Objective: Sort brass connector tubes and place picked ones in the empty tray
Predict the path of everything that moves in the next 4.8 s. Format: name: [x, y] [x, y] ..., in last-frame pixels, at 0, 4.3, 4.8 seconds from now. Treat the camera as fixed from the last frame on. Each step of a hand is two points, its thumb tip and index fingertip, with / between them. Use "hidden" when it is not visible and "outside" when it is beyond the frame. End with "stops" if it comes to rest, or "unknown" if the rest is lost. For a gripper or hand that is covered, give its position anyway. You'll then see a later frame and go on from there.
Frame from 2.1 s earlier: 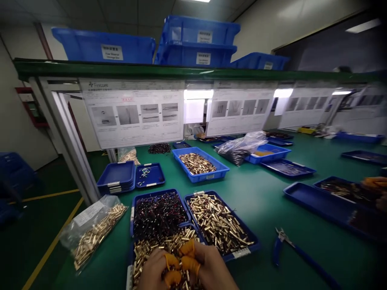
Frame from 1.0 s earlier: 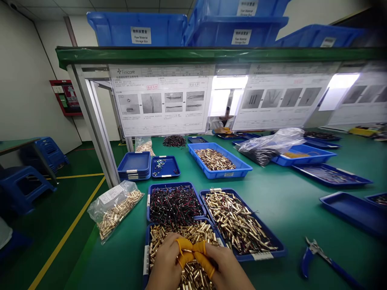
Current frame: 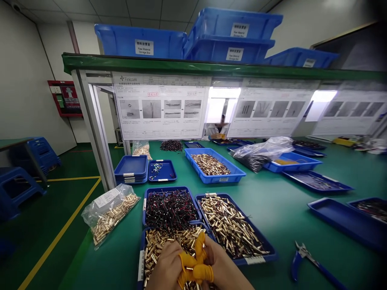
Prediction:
right hand: [183, 269]/[190, 254] [202, 216]/[208, 219] [233, 163]/[233, 156]

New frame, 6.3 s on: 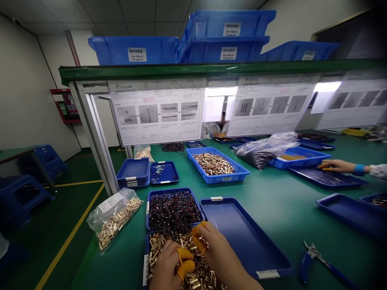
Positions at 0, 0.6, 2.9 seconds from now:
left hand: [191, 257]/[190, 262] [179, 250]/[182, 240] [185, 249]/[185, 248]
right hand: [201, 238]/[194, 242] [201, 242]/[194, 244] [189, 257]/[192, 267]

